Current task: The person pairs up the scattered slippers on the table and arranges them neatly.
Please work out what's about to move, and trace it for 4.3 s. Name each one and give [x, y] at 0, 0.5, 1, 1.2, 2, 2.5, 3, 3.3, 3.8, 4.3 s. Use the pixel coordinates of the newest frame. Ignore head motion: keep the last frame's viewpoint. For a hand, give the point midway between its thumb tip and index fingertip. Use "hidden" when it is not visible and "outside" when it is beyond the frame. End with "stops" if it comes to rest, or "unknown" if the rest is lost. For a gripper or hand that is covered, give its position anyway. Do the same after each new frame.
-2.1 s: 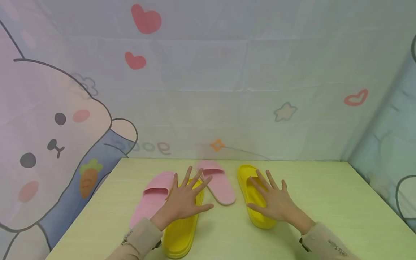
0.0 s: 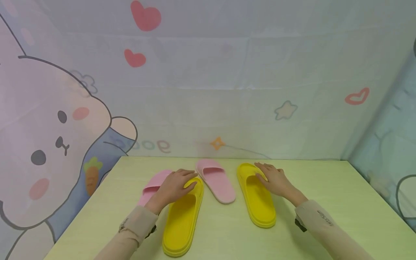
yellow slipper: [183, 217] [183, 217] [183, 217] [183, 217] [183, 217] [183, 221] [184, 227] [186, 230] [190, 233] [198, 234]
yellow slipper: [256, 194] [256, 194] [256, 194] [256, 194] [258, 195] [260, 197] [264, 199] [266, 199] [271, 200] [272, 201]
left hand: [197, 176] [194, 181] [193, 187] [193, 190] [195, 196] [194, 203] [196, 212] [198, 217] [201, 223] [210, 225]
right hand: [251, 167] [249, 170] [247, 175] [246, 176] [245, 180] [248, 182] [251, 183] [253, 183] [258, 183] [259, 184]

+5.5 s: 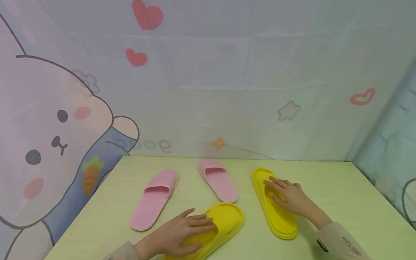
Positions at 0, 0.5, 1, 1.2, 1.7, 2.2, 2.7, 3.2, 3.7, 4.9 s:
yellow slipper: [206, 235] [217, 233] [228, 232] [233, 229] [242, 225] [249, 221] [253, 217] [255, 216] [255, 216] [256, 212]
yellow slipper: [274, 202] [279, 204] [282, 205] [284, 205] [287, 207] [294, 206] stops
left hand: [208, 229] [219, 230] [231, 229] [238, 226] [248, 220] [259, 215] [264, 210] [251, 221] [239, 235] [245, 236]
right hand: [263, 186] [267, 186] [270, 188] [271, 188] [274, 188] [280, 188] [284, 188] [288, 197] [290, 215] [293, 231]

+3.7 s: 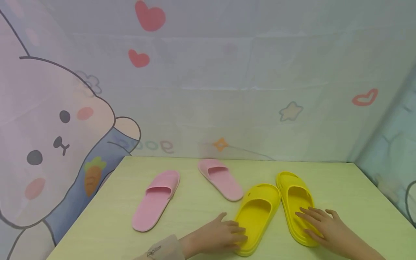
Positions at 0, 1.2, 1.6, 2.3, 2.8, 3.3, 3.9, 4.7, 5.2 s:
yellow slipper: [257, 217] [258, 213] [259, 207] [260, 199] [260, 197] [260, 197] [259, 192] [255, 187] [254, 186]
yellow slipper: [298, 207] [298, 207] [297, 207] [294, 201] [292, 198] [292, 198] [290, 195] [282, 188] [281, 188]
left hand: [240, 236] [246, 237] [253, 232] [257, 222] [257, 220] [252, 223] [255, 218] [252, 213] [254, 212]
right hand: [292, 216] [295, 232] [296, 232] [290, 223] [289, 220] [294, 224] [292, 222] [281, 214] [282, 213]

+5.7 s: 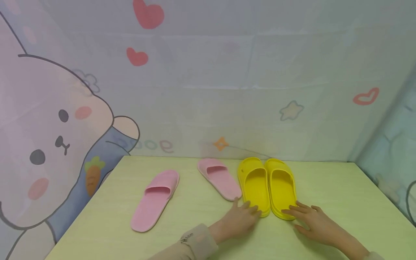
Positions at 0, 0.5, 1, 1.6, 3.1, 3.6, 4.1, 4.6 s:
left hand: [253, 212] [246, 212] [228, 210] [209, 206] [157, 213] [152, 218] [152, 218] [157, 217]
right hand: [282, 213] [280, 213] [273, 210] [255, 205] [231, 194] [227, 193] [225, 194] [224, 196]

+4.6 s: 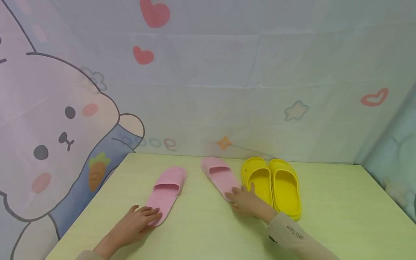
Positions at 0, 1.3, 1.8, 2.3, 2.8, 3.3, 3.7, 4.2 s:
pink slipper: [165, 195] [182, 190] [187, 188] [190, 187] [190, 187] [193, 187] [198, 187] hidden
pink slipper: [222, 180] [221, 184] [223, 187] [224, 187] [224, 187] [224, 188] [227, 188] hidden
left hand: [160, 214] [177, 206] [184, 205] [184, 206] [183, 206] [189, 207] [196, 206] unknown
right hand: [226, 195] [224, 202] [223, 208] [226, 207] [223, 204] stops

